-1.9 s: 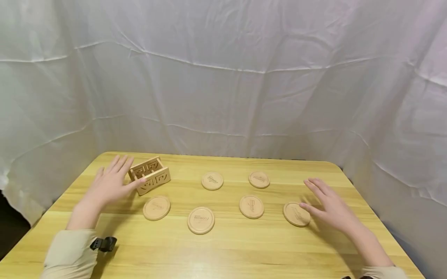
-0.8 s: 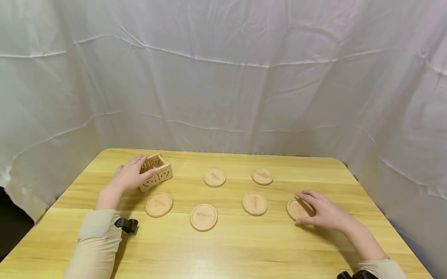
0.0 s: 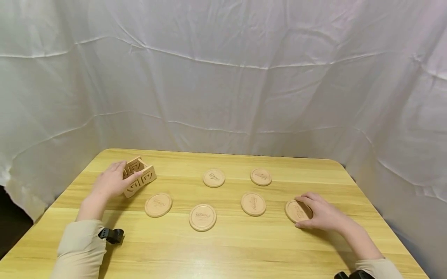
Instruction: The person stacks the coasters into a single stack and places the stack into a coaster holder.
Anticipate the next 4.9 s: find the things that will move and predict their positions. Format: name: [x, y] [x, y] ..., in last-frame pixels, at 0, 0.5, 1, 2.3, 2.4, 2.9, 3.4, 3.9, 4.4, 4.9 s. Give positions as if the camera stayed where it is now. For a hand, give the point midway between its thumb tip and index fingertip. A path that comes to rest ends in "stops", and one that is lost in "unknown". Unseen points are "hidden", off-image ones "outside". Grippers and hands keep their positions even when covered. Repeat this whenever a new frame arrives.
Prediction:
carved wooden coaster holder: [137, 177] [128, 180] [124, 181] [124, 181] [124, 181] hidden hidden hidden hidden [123, 181]
round wooden coaster: [298, 211] [294, 208] [280, 203] [258, 203] [257, 203] [255, 202] stops
left hand: [134, 165] [124, 168] [119, 170] unknown
right hand: [296, 211] [291, 207] [278, 202] [257, 203] [256, 203] [253, 202] [252, 202] [252, 201] [253, 194] [254, 184]

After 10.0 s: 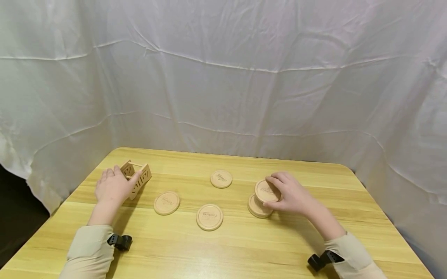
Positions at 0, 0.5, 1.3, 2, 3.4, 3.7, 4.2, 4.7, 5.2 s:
round wooden coaster: [267, 191] [264, 197] [263, 200] [262, 200] [262, 201] [262, 201] [262, 201] [262, 201] hidden
right hand: [267, 191] [263, 196] [260, 201] [260, 201] [260, 201] [257, 197] [249, 192] [235, 185] [224, 180]

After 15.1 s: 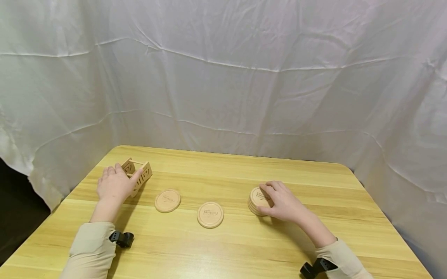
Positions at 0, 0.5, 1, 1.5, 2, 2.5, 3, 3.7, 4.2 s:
right hand: [261, 196] [254, 194] [240, 197] [226, 202] [216, 209] [211, 214] stops

